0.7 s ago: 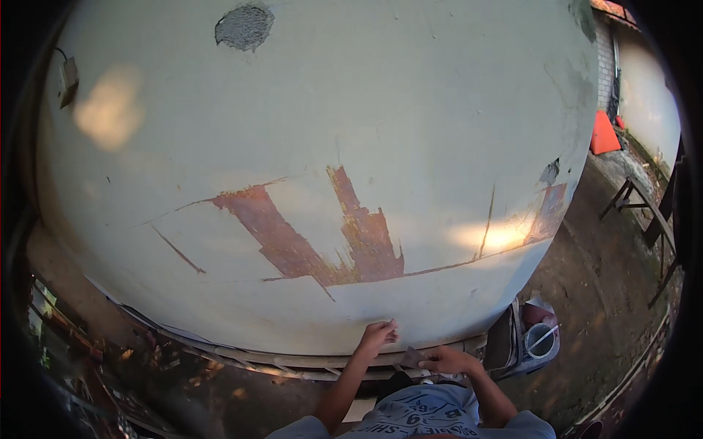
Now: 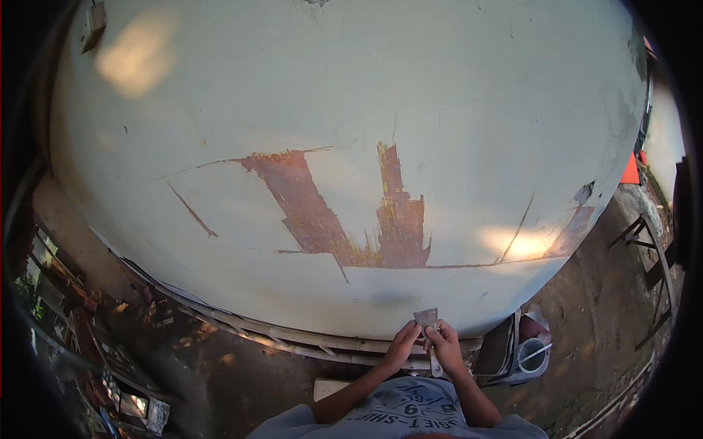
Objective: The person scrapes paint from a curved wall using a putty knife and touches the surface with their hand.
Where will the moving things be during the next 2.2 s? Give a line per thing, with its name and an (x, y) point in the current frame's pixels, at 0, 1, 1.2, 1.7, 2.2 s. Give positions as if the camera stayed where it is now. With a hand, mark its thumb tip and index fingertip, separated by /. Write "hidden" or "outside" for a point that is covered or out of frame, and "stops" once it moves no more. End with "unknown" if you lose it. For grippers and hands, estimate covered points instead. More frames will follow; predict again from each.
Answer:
metal putty knife: (428, 327) (411, 268) (411, 267) stops
left hand: (416, 327)/(426, 327) (411, 283)/(393, 261) (409, 283)/(394, 260) (406, 280)/(394, 256) (407, 276)/(395, 252)
right hand: (429, 329)/(426, 333) (417, 267)/(405, 271) (417, 264)/(405, 266) (416, 263)/(405, 269) (418, 259)/(407, 265)

